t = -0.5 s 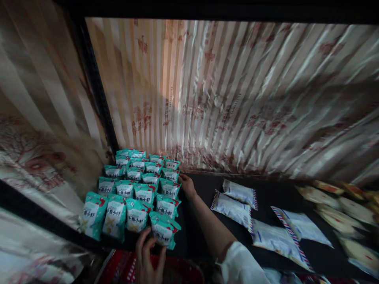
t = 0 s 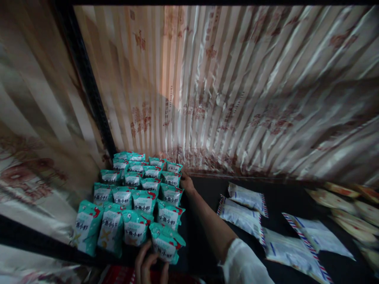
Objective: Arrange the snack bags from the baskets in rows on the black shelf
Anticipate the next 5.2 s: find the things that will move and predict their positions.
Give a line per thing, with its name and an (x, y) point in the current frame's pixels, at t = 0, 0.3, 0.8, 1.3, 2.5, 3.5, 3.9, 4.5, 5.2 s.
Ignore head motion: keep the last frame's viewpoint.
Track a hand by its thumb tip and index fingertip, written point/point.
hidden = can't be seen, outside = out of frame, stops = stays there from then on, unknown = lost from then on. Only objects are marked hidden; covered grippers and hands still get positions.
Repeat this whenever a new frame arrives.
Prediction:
teal snack bag: (169, 216) (169, 216) (169, 216) (169, 216) (169, 216) (169, 216) (167, 210) (170, 206) (167, 206)

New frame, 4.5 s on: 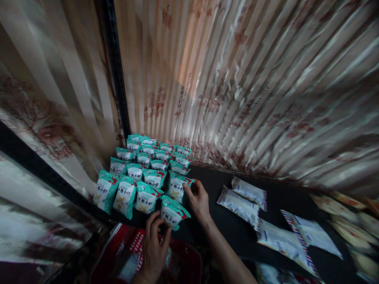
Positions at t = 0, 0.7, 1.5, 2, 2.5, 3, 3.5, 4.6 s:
left hand: (166, 227)/(164, 222) (167, 226)/(165, 220) (148, 239)/(153, 224) (144, 252)/(151, 237) outside outside outside/(147, 275) outside
right hand: (185, 185)/(187, 184) (193, 215)/(188, 203) (176, 212)/(176, 204) (184, 223)/(187, 212) outside/(156, 283) outside outside/(161, 276) outside

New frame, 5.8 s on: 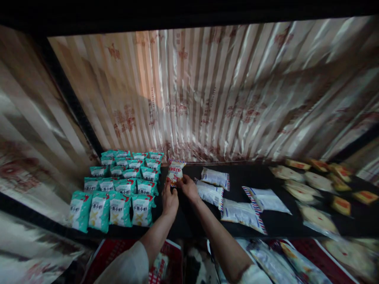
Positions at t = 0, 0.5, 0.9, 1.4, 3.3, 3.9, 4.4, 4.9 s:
white snack bag with striped ends: (175, 170) (170, 166) stops
white snack bag with striped ends: hidden hidden hidden hidden (120, 282) outside outside (155, 259)
left hand: (174, 190)/(170, 180) (171, 180)/(168, 175) (170, 179)/(166, 174) (172, 182)/(170, 177) (118, 281)/(125, 272) (120, 276)/outside (118, 249)/(121, 280) (140, 266)/(151, 251)
right hand: (179, 179)/(179, 176) (173, 172)/(174, 171) (172, 171)/(172, 166) (174, 170)/(176, 166) unknown

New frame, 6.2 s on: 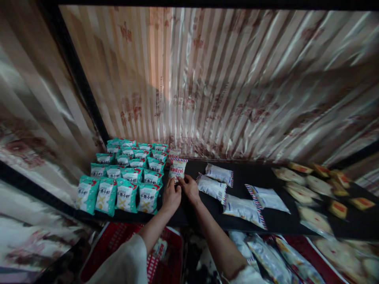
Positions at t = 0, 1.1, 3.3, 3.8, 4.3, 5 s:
white snack bag with striped ends: (176, 170) (172, 163) stops
white snack bag with striped ends: (160, 248) (160, 248) (153, 248) (142, 266) (136, 273) (166, 243)
left hand: (178, 187)/(174, 178) (171, 175)/(165, 168) unknown
right hand: (180, 177)/(181, 176) (175, 171)/(175, 171) (158, 250)/(156, 247) (145, 268)/(141, 269) (143, 267)/(141, 258) (176, 241)/(189, 219)

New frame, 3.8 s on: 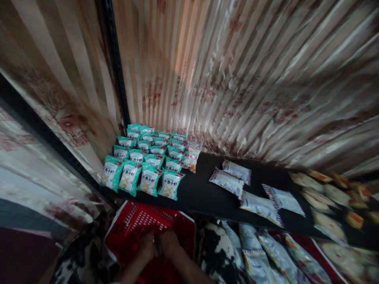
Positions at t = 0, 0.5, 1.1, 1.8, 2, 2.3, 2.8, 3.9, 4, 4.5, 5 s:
white snack bag with striped ends: (157, 243) (156, 252) (193, 234) (210, 201) (207, 192) (199, 174) (194, 167) (198, 166) (197, 166) (196, 170) (196, 170)
right hand: (161, 245)/(157, 245) (166, 244)/(162, 237) (205, 228)/(214, 210) (214, 215)/(209, 206) (211, 203)/(207, 197) (200, 183)/(199, 180) (195, 176)/(195, 173) (192, 172)/(187, 166) (190, 170)/(185, 164) (184, 160)/(180, 157) (187, 165)/(182, 160)

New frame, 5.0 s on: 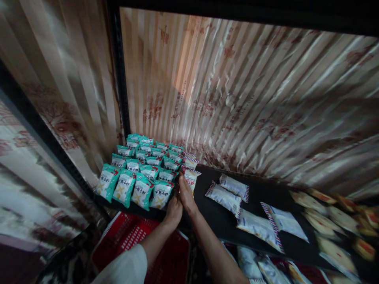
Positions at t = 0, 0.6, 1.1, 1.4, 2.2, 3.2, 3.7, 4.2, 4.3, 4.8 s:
white snack bag with striped ends: (224, 198) (224, 198) (224, 198) (220, 195) (219, 215) (200, 218) (190, 192) (185, 189) stops
left hand: (181, 197)/(182, 187) (159, 222)/(160, 208) (164, 229)/(166, 218) (175, 238)/(178, 226) (205, 236)/(202, 223) (193, 225)/(189, 210) (184, 220)/(184, 203) (180, 218)/(183, 201) stops
right hand: (181, 177)/(178, 172) (174, 204)/(168, 197) (199, 208)/(197, 199) (226, 209)/(224, 194) (231, 227)/(225, 211) (208, 230)/(204, 219) unknown

